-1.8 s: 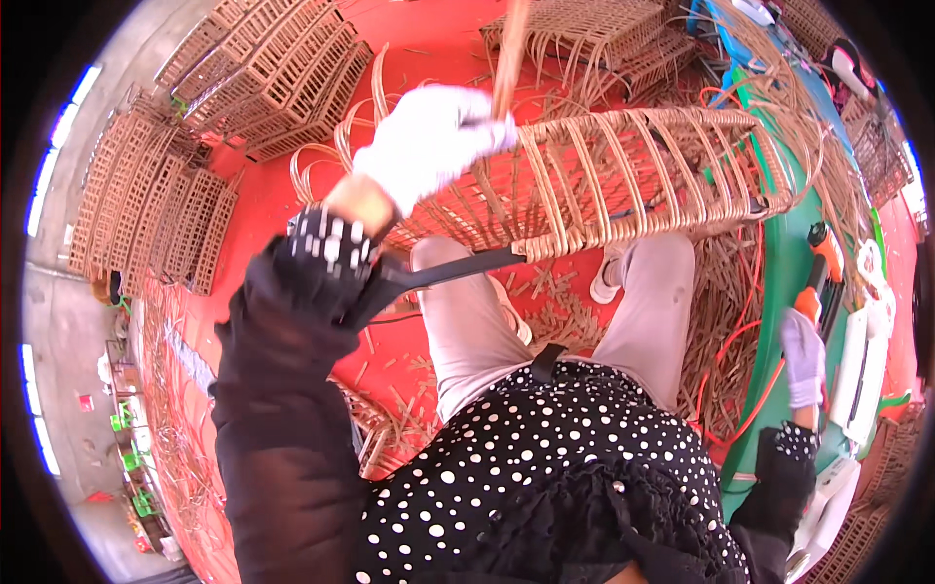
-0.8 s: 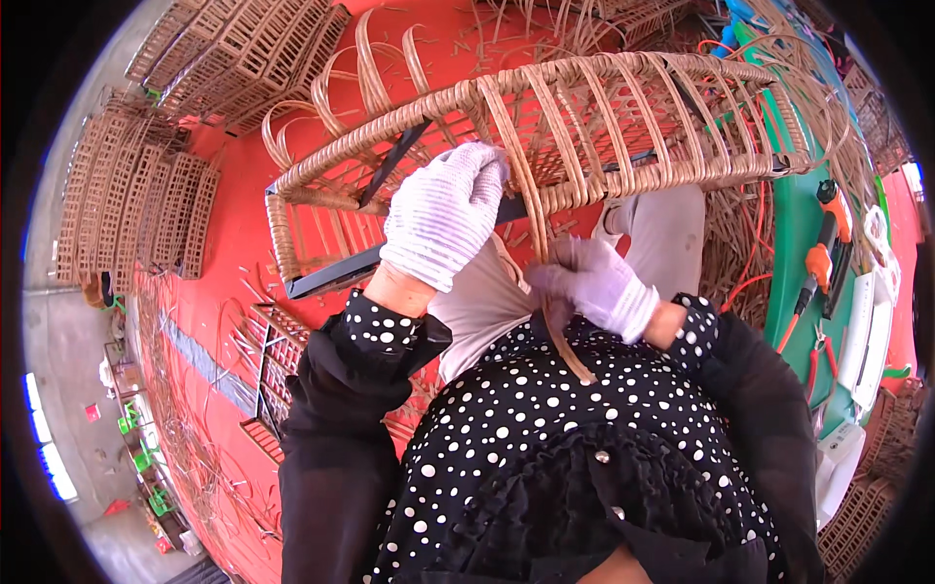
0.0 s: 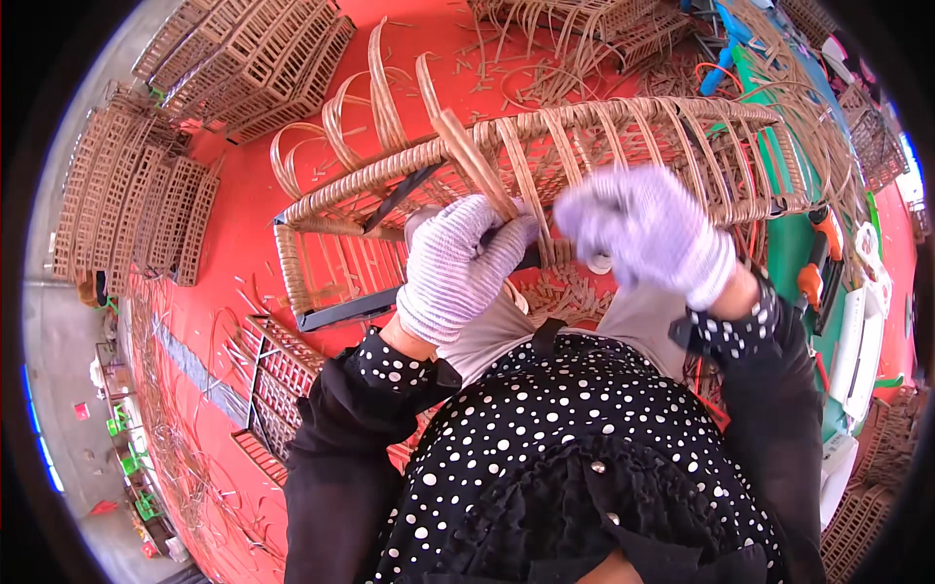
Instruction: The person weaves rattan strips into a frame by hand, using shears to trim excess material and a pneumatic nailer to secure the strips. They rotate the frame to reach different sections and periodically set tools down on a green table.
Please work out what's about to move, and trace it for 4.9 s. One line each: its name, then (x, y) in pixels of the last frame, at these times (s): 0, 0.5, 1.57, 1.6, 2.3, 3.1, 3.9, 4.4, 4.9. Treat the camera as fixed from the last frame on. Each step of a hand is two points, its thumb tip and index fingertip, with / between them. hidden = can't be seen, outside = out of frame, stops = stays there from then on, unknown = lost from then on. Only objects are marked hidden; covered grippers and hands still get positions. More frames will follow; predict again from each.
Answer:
woven rattan frame with black metal bars: (526, 182) (526, 181) (516, 177) (514, 179) (515, 178) (507, 179) (525, 181) (524, 186) (552, 162)
tan rattan strip: (489, 182) (491, 155) (545, 212) (542, 214) (522, 224) (541, 228) (531, 236) (526, 239) (562, 209)
left hand: (528, 230)/(518, 221) (523, 191)/(524, 183) (504, 289)/(520, 273) (495, 284)/(511, 266) (489, 181)/(501, 190) (535, 303)/(550, 293) (508, 233)/(508, 218) (505, 255)/(508, 212) (545, 233)/(541, 210)
right hand: (569, 213)/(570, 236) (529, 185)/(547, 182) (539, 247)/(548, 205) (540, 246)/(552, 206) (537, 249)/(555, 218) (524, 260)/(549, 210) (543, 232)/(557, 224) (543, 233)/(549, 225) (556, 232)/(579, 198)

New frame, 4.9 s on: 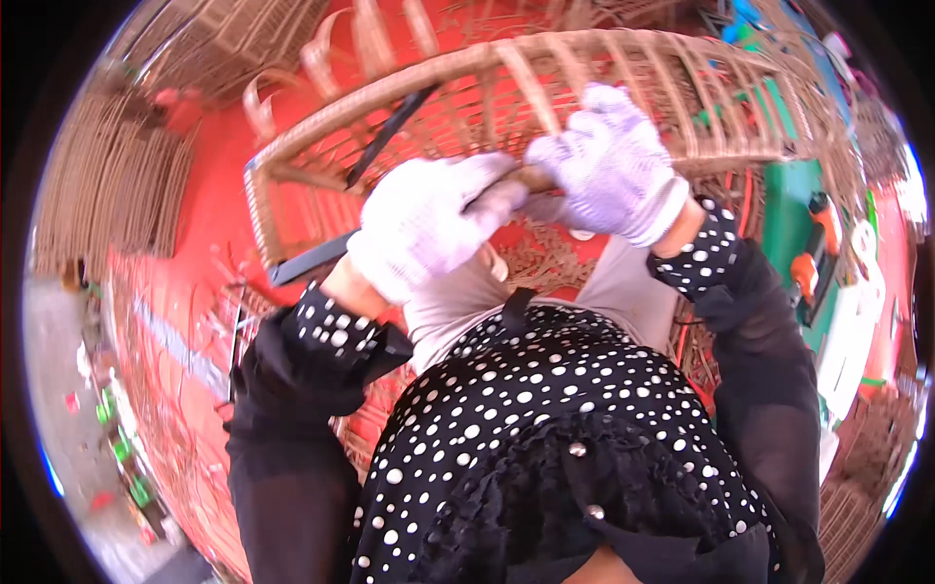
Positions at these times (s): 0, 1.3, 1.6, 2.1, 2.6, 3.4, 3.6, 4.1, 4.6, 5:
woven rattan frame with black metal bars: (519, 124) (488, 136) (465, 141) (448, 146) (449, 143) (535, 128) (573, 118) (602, 118) (539, 126) (504, 133)
orange and black pneumatic nailer: (817, 251) (851, 293) (762, 245) (684, 204) (585, 184) (824, 300) (826, 291) (814, 250) stops
red-handled shears: hidden hidden hidden hidden hidden hidden hidden (791, 366) (818, 352) (622, 208)
tan rattan strip: (529, 175) (537, 183) (546, 187) hidden hidden hidden hidden hidden hidden hidden
left hand: (509, 203)/(505, 177) (521, 206)/(495, 188) (527, 212)/(495, 201) (526, 213)/(502, 198) (536, 213)/(510, 197) (517, 218)/(482, 188) (508, 194)/(481, 193) (472, 173)/(457, 199) (512, 164)/(492, 205) (521, 156)/(491, 207)
right hand: (523, 201)/(549, 164) (862, 341)/(858, 302) (842, 315)/(835, 257) (817, 279)/(803, 210) (762, 284)/(739, 210) (834, 325)/(828, 302) (812, 287)/(818, 279) (819, 301)/(832, 303) (804, 347)/(813, 334) (655, 226)/(659, 151)

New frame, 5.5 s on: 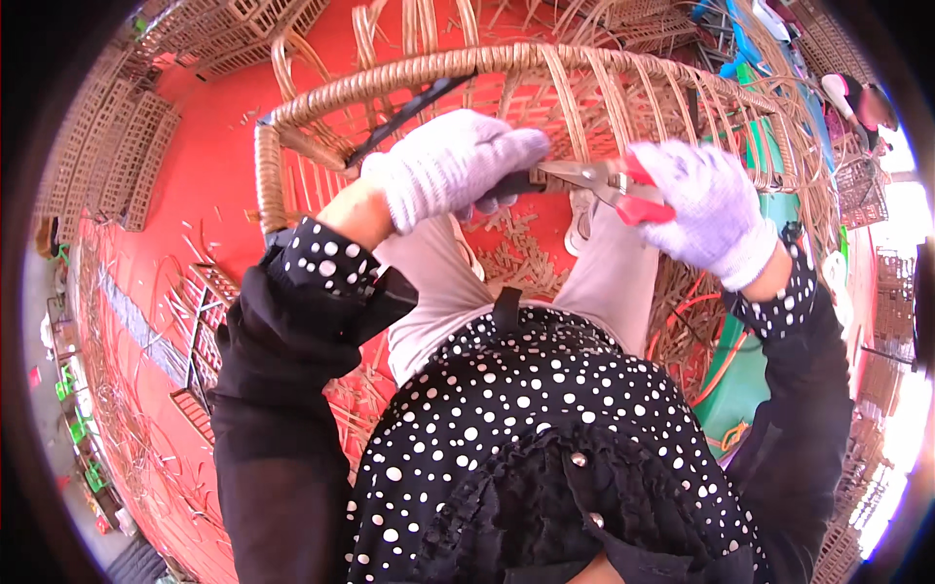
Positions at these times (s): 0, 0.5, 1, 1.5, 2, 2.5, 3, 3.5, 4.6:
woven rattan frame with black metal bars: (526, 117) (563, 122) (566, 123) (556, 117) (557, 123) (561, 129) (545, 121) (568, 126) (557, 137)
red-handled shears: (614, 182) (775, 357) (789, 377) (789, 377) (789, 377) (789, 377) (789, 377) (789, 377) hidden
tan rattan strip: hidden (459, 9) (520, 256) (571, 245) (532, 233) (523, 190) (512, 145) (502, 122) (532, 223)
left hand: (535, 147)/(515, 184) (472, 20)/(469, 30) (476, 98)/(489, 88) (495, 73)/(508, 55) (509, 59)/(518, 44) (508, 86)/(508, 64) (509, 167)/(509, 165) (534, 170)/(526, 157) (519, 283)/(540, 268)
right hand: (634, 215)/(637, 157) (763, 359)/(787, 354) (688, 239)/(643, 250) (573, 248)/(548, 275) (518, 263)/(507, 290) (500, 216)/(489, 223) (485, 160)/(472, 139) (530, 116)/(534, 136) (560, 163)/(554, 142)

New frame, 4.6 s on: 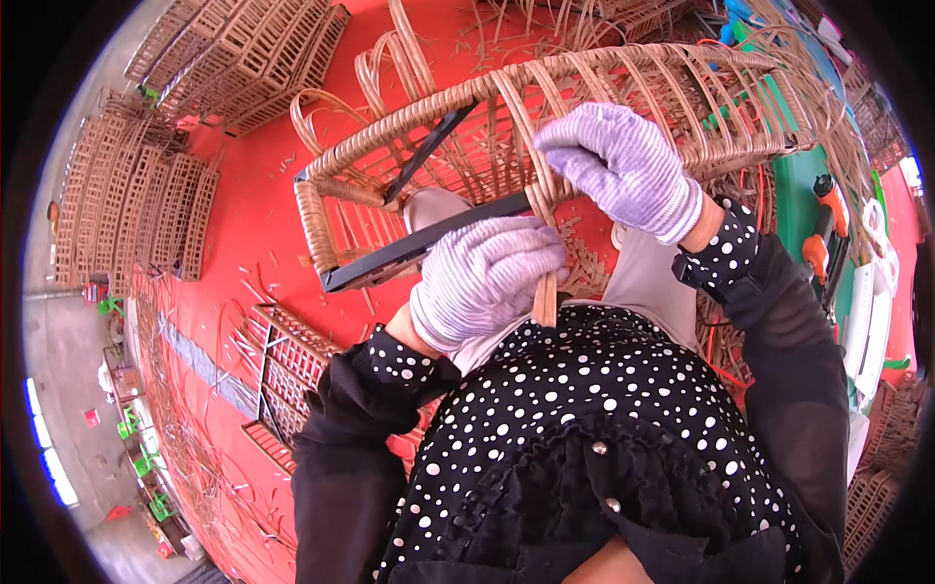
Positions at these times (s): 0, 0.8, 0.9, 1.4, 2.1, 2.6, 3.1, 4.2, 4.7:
woven rattan frame with black metal bars: (548, 134) (541, 136) (543, 134) (534, 138) (530, 141) (537, 139) (531, 141) (580, 136) (480, 163)
orange and black pneumatic nailer: (827, 234) (827, 234) (827, 234) (827, 234) (827, 234) (827, 234) (827, 234) (841, 243) (801, 181)
tan rattan strip: (544, 219) (525, 185) (519, 174) (534, 188) (525, 199) (522, 200) (509, 207) (512, 215) (537, 203)
left hand: (545, 277)/(560, 259) (501, 189)/(496, 182) (508, 136)/(508, 156) (523, 240)/(529, 213) (504, 237)/(502, 215) (502, 201)/(508, 187) (499, 229)/(490, 196) (504, 236)/(487, 212) (521, 232)/(501, 203)
right hand: (555, 158)/(546, 140) (534, 203)/(543, 174) (538, 199)/(547, 172) (532, 213)/(530, 186) (519, 219)/(545, 187) (523, 217)/(544, 188) (519, 209)/(534, 185) (828, 249)/(828, 234) (824, 300)/(795, 200)

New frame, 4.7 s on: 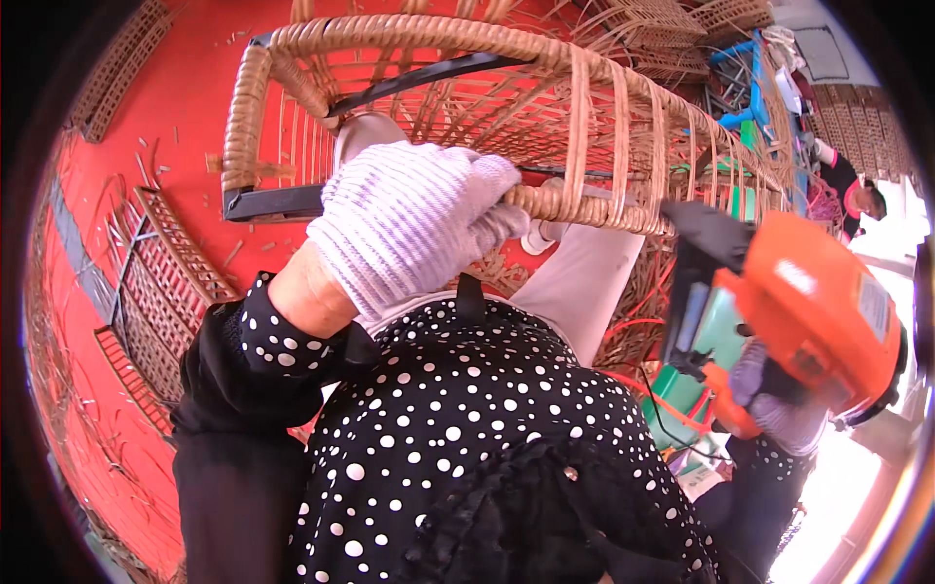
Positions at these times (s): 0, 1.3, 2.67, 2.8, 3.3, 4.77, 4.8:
woven rattan frame with black metal bars: (504, 124) (441, 111) (614, 141) (601, 130) (550, 105) (599, 88) (603, 86)
orange and black pneumatic nailer: (782, 314) (747, 246) (773, 330) stops
red-handled shears: hidden hidden (686, 405) (698, 398) (654, 247) hidden hidden
left hand: (510, 224)/(500, 180) (514, 229)/(494, 195) (460, 108)/(429, 124) (408, 162)/(473, 120) (554, 82)/(482, 161) (368, 34)/(361, 11) (375, 28)/(369, 6)
right hand: (759, 412)/(767, 323) (716, 332)/(706, 246) (686, 402)/(712, 399) (683, 399)/(690, 395) (659, 279)/(693, 211) (717, 225)/(750, 196) (711, 204)/(745, 170)

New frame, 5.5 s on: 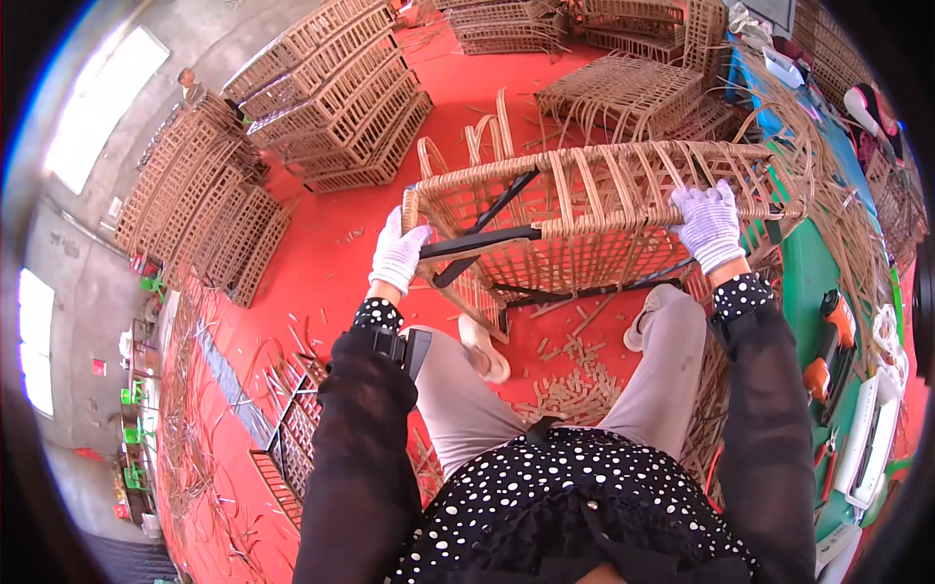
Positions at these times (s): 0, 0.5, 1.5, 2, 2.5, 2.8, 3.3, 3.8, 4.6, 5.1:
woven rattan frame with black metal bars: (599, 207) (617, 251) (628, 250) (631, 244) (623, 243) (625, 247) (616, 249) stops
tan rattan strip: (504, 124) (504, 124) (504, 124) (693, 235) (578, 335) (574, 347) (573, 339) (569, 252) (574, 280) (546, 260)
left hand: (424, 226)/(406, 205) (444, 264)/(418, 232) (510, 183)/(515, 163) (573, 183)/(578, 171) (561, 214)/(577, 203) (564, 213)/(580, 201) (563, 218)/(569, 207) (560, 272)/(566, 271) (564, 264)/(554, 293) (548, 284)/(559, 272)
right hand: (666, 228)/(677, 196) (721, 294)/(722, 270) (715, 303)/(717, 258) (665, 298)/(663, 282) (572, 319)/(574, 331) (563, 352)/(552, 369) (560, 359)/(557, 376) (550, 245)/(545, 237) (546, 299)/(545, 298) (560, 308)/(553, 319)

